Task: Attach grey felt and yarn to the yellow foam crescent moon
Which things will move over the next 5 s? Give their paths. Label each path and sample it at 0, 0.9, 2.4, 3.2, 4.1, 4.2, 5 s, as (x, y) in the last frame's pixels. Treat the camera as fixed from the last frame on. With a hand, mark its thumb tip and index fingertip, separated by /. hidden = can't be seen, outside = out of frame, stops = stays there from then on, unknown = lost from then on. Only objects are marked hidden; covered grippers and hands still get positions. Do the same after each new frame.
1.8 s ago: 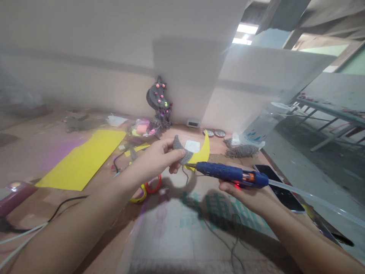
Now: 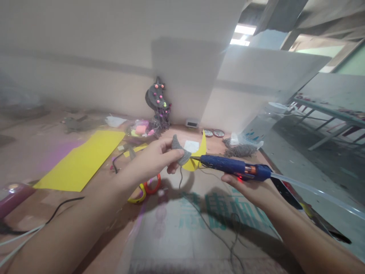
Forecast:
yellow foam crescent moon with grey tip: (192, 161) (190, 163) (197, 145) (257, 146) (272, 199) (271, 199) (283, 205)
blue hot glue gun: (234, 167) (235, 167) hidden (277, 177) stops
grey yarn strand: (200, 213) (200, 214) (197, 218) hidden outside outside outside
left hand: (184, 152)/(179, 157) (183, 154)/(178, 158) (172, 137)/(168, 144) (236, 142)/(220, 133) (255, 203)/(243, 177) (256, 205)/(243, 178) (254, 204)/(244, 187)
right hand: (218, 176)/(219, 172) (220, 173)/(230, 175) (203, 142)/(204, 141) (227, 195)/(217, 201) (304, 202)/(283, 203) (300, 201)/(282, 200) (327, 204)/(297, 199)

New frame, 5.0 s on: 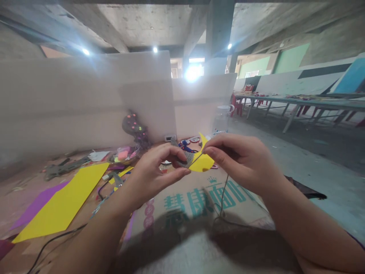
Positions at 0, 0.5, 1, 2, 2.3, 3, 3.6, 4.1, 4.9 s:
yellow foam crescent moon with grey tip: (200, 163) (198, 163) (198, 167) (195, 170) (198, 178) (202, 174) (203, 177) (206, 178) (209, 186)
grey yarn strand: (224, 192) (226, 191) (227, 188) (229, 187) (230, 186) (218, 203) (221, 203) (225, 205) (226, 209)
left hand: (188, 171)/(183, 163) (178, 173)/(174, 169) (178, 165)/(185, 161) (178, 154)/(181, 152) (179, 158)/(181, 164) (180, 157)/(183, 156) (181, 158)/(185, 155) (184, 158)/(191, 156) (187, 164)/(190, 173)
right hand: (206, 151)/(204, 156) (209, 148)/(202, 144) (205, 156)/(203, 158) (208, 156)/(204, 159) (208, 152)/(204, 156) (199, 150)/(190, 146) (197, 159)/(184, 151) (189, 163)/(194, 167) (195, 162)/(204, 168)

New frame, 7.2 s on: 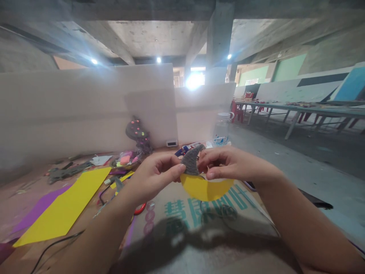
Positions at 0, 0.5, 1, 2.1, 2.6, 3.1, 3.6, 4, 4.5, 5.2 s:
yellow foam crescent moon with grey tip: (201, 186) (195, 173) (187, 170) (189, 167) (179, 176) (177, 172) (177, 175) stops
blue hot glue gun: (183, 151) (183, 151) (183, 151) (183, 151) (183, 151) (166, 150) (191, 163) (189, 171) stops
grey yarn strand: (222, 209) (197, 192) (195, 191) (204, 187) (211, 197) (202, 191) (203, 191) (205, 195) stops
left hand: (187, 167)/(181, 176) (180, 160)/(177, 164) (181, 161)/(178, 162) (180, 165)/(178, 163) (172, 175)/(170, 176) (171, 173)/(170, 174) (172, 175)/(169, 179) (171, 175)/(169, 180) (172, 177)/(171, 175) (172, 177)/(171, 175)
right hand: (204, 178)/(200, 177) (207, 166)/(194, 164) (197, 162)/(193, 163) (204, 180)/(204, 178) (195, 161)/(197, 156) (185, 155)/(186, 153) (196, 168)/(196, 171) (195, 178)/(196, 178) (193, 179)/(196, 180) (192, 180)/(196, 180)

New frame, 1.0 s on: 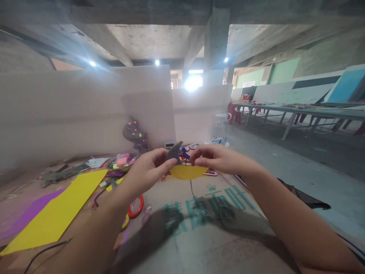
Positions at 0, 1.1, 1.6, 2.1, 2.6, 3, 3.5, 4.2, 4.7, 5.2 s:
yellow foam crescent moon with grey tip: (185, 170) (187, 168) (177, 177) (175, 174) (175, 177) stops
blue hot glue gun: (185, 153) (185, 153) (185, 153) (180, 151) (189, 163) (190, 172) (188, 174) stops
grey yarn strand: (192, 192) (202, 188) (209, 199) (200, 192) (201, 192) (204, 196) stops
left hand: (178, 161)/(176, 163) (178, 166)/(176, 164) (170, 177)/(168, 178) (169, 174)/(167, 175) (170, 176)/(167, 181) (169, 177)/(166, 181) (170, 178)/(169, 176) stops
right hand: (194, 162)/(191, 163) (201, 181)/(202, 179) (193, 162)/(195, 157) (183, 156)/(185, 155) (195, 169)/(195, 172) (193, 179)/(194, 180) (191, 181)/(194, 181) stops

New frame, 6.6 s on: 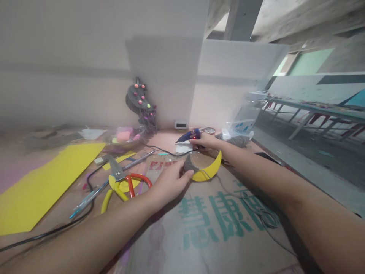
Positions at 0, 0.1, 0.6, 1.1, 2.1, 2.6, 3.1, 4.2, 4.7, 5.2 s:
yellow foam crescent moon with grey tip: (204, 174) (204, 173) (205, 174) (200, 166) (192, 155) (193, 155) (199, 160) (206, 178) (205, 178) (208, 181)
blue hot glue gun: (190, 136) (191, 135) (187, 134) (191, 135) (198, 140) stops
grey yarn strand: (245, 205) (244, 204) (244, 204) (248, 200) (239, 176) (233, 176) (240, 186) (241, 200) (243, 202) (245, 205)
left hand: (193, 172)/(197, 165) (193, 172)/(196, 165) (194, 172)/(196, 167) (192, 165)/(189, 168) (185, 156)/(181, 161) (187, 157)/(183, 160) (186, 156)/(183, 164) (193, 168)/(190, 174) (192, 168)/(190, 174) (193, 170)/(188, 178)
right hand: (189, 142)/(193, 144) (190, 140)/(193, 142) (185, 137)/(190, 142) (196, 138)/(197, 138) (238, 168)/(230, 156) (248, 238)/(219, 218) (221, 143)/(223, 157) (219, 148)/(215, 148) (209, 161)/(202, 156) (202, 172)/(200, 171)

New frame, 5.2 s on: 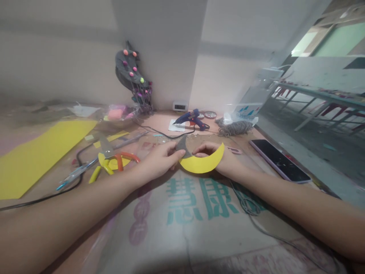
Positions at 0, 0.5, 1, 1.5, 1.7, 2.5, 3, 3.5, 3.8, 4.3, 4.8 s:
yellow foam crescent moon with grey tip: (200, 164) (200, 166) (201, 166) (201, 161) (197, 150) (182, 163) (185, 172) (188, 174) (194, 180) (199, 183) (203, 183)
grey yarn strand: (235, 190) (236, 190) (236, 189) (237, 191) (239, 194) (244, 203) stops
left hand: (185, 152)/(179, 160) (187, 154)/(183, 161) (186, 154)/(182, 161) (187, 151)/(183, 157) (182, 146)/(178, 152) (180, 141)/(177, 151) (188, 153)/(182, 162) (187, 155)/(188, 145) (190, 160)/(187, 156) (186, 152)/(179, 163) (190, 160)/(186, 162)
right hand: (194, 155)/(193, 155) (195, 154)/(195, 156) (196, 152)/(196, 154) (206, 141)/(201, 139) (218, 134)/(207, 139) (200, 169)/(195, 168) (195, 158)/(195, 162) (196, 158)/(199, 164) (197, 159)/(200, 166) stops

